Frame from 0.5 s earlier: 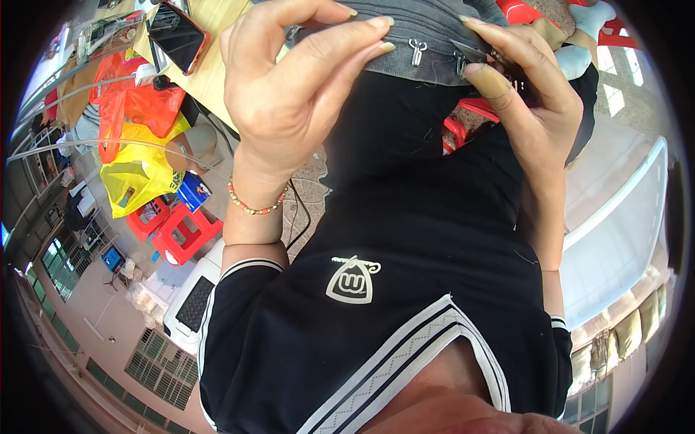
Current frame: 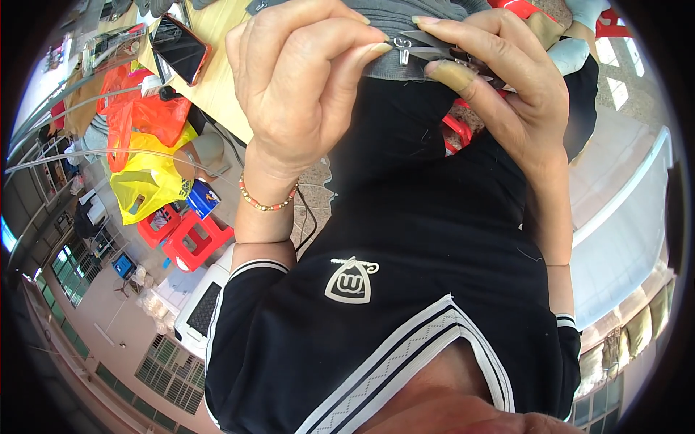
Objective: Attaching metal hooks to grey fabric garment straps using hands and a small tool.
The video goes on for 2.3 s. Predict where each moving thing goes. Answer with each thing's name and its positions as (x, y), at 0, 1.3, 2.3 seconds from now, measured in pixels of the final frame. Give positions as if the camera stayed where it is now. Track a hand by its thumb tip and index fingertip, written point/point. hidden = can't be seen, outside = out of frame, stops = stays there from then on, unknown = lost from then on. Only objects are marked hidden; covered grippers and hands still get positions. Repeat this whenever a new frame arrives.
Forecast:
grey garment with metal hooks: (402, 30) (440, 36) (427, 40)
small metal thread snips: (456, 56) (502, 71) (521, 50)
left hand: (359, 37)/(361, 27) (403, 46)/(414, 37) (366, 59)/(332, 28)
right hand: (443, 78)/(426, 27) (473, 83)/(479, 29) (540, 94)/(556, 56)

